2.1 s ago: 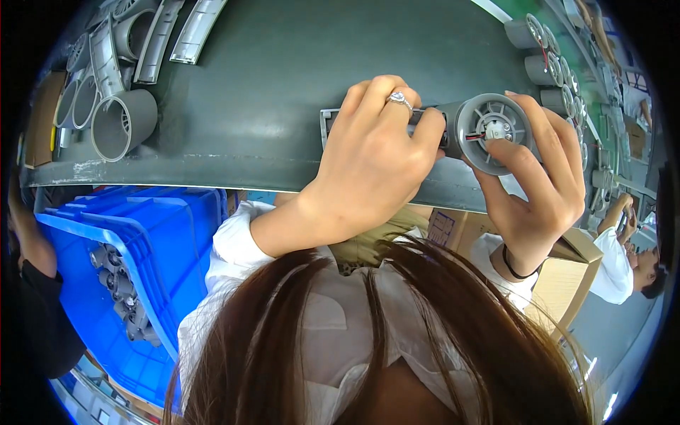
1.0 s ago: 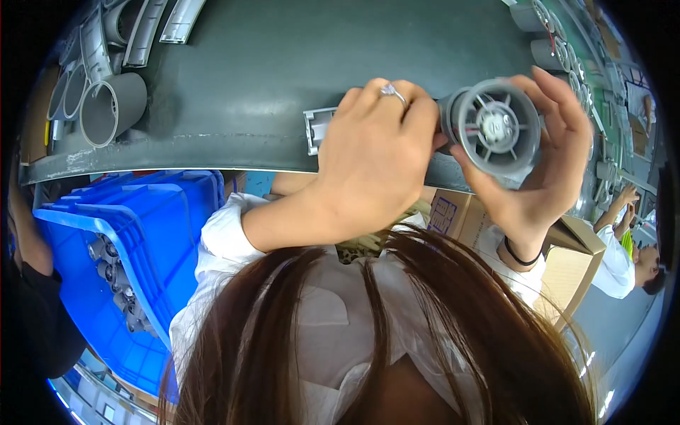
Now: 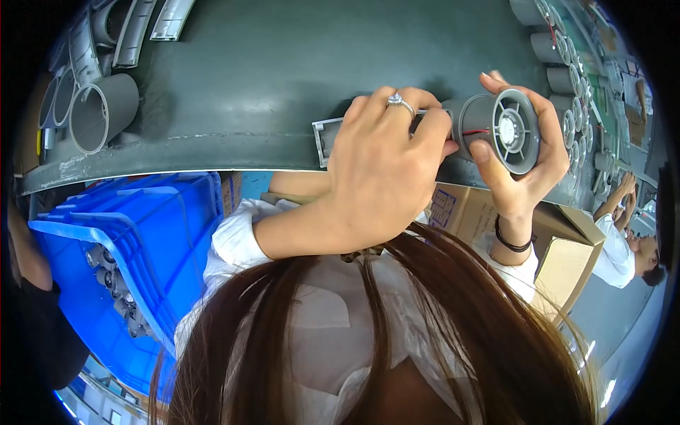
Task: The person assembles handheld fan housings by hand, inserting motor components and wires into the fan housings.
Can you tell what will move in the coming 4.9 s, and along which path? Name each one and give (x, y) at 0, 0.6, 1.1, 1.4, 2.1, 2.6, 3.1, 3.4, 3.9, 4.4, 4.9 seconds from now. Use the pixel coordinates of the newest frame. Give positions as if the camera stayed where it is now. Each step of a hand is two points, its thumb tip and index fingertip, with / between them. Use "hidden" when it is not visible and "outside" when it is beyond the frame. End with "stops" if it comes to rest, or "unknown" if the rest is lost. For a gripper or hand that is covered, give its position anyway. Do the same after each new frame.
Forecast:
gray fan housing with handle: (440, 125) (455, 124) (464, 129) (458, 129) (446, 126) (447, 142) (452, 145) (453, 143) (448, 139) (443, 128) (462, 134)
gray cylindrical motor with wires: (499, 130) (499, 114) (495, 130) (491, 136) (490, 140) (487, 177) (480, 191) (479, 188) (476, 181) (468, 143) (469, 137)
left hand: (438, 141)/(436, 133) (432, 124)/(437, 112) (426, 133)/(433, 123) (417, 133)/(429, 127) (406, 141)/(425, 131) (408, 165)/(401, 163) (422, 162)/(396, 171) (413, 161)/(397, 167) (404, 161)/(394, 162) (385, 154)/(388, 150) (373, 144)/(380, 138)
right hand: (467, 133)/(507, 82) (533, 159)/(508, 64) (482, 165)/(500, 84) (476, 164)/(496, 89) (473, 165)/(500, 90) (457, 206)/(513, 127) (438, 214)/(511, 145) (439, 207)/(511, 141) (439, 203)/(509, 133) (451, 167)/(487, 96) (450, 162)/(480, 96)

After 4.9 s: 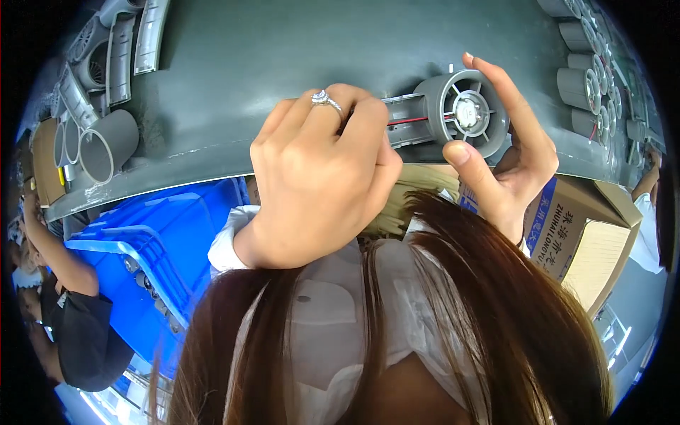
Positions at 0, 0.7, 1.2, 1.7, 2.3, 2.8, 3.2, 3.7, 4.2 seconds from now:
gray fan housing with handle: (151, 32) (151, 32) (151, 32) (151, 32) hidden (504, 11) (395, 26) (405, 67) (424, 87)
gray cylindrical motor with wires: hidden outside outside outside outside outside outside (500, 28) (518, 62)
left hand: (363, 133)/(366, 127) (351, 26)/(332, 32) unknown
right hand: (451, 143)/(478, 62) (440, 67)/(513, 11) (444, 70)/(495, 17) (446, 81)/(473, 34) (458, 74)/(485, 31) unknown

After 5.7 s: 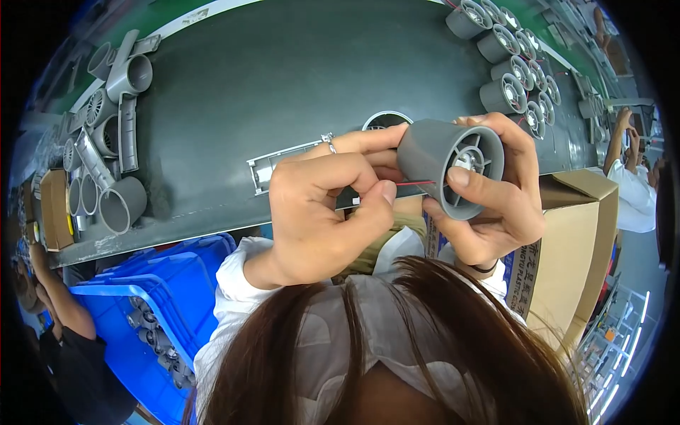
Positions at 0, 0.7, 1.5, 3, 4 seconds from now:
gray fan housing with handle: (367, 136) (367, 136) (362, 148) (343, 151) (361, 155)
gray cylindrical motor with wires: (452, 165) (447, 159) (416, 140) (389, 135) (399, 144)
left hand: (390, 185)/(379, 201) (386, 155)/(379, 166) (358, 175)/(351, 144) (344, 165)/(345, 152) (352, 171)/(347, 162)
right hand: (427, 200)/(451, 170) (423, 183)/(434, 161) (422, 171)/(407, 142) (374, 178)/(394, 143) (383, 191)/(405, 151)

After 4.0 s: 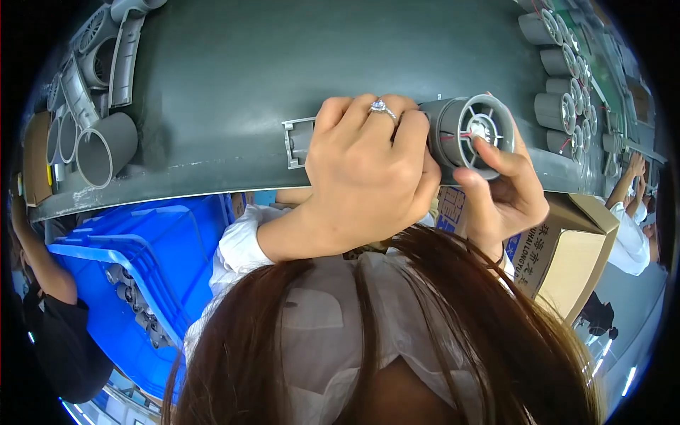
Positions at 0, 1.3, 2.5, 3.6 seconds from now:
gray fan housing with handle: (427, 130) (430, 139) (448, 158) (420, 120)
gray cylindrical motor with wires: (477, 132) (478, 129) (490, 193) (456, 114)
left hand: (409, 145)/(409, 133) (392, 126)/(391, 121) (420, 171)/(395, 156) (368, 137)/(375, 129)
right hand: (447, 179)/(480, 141) (496, 175)/(497, 82) (427, 228)/(522, 90) (427, 132)/(433, 77)

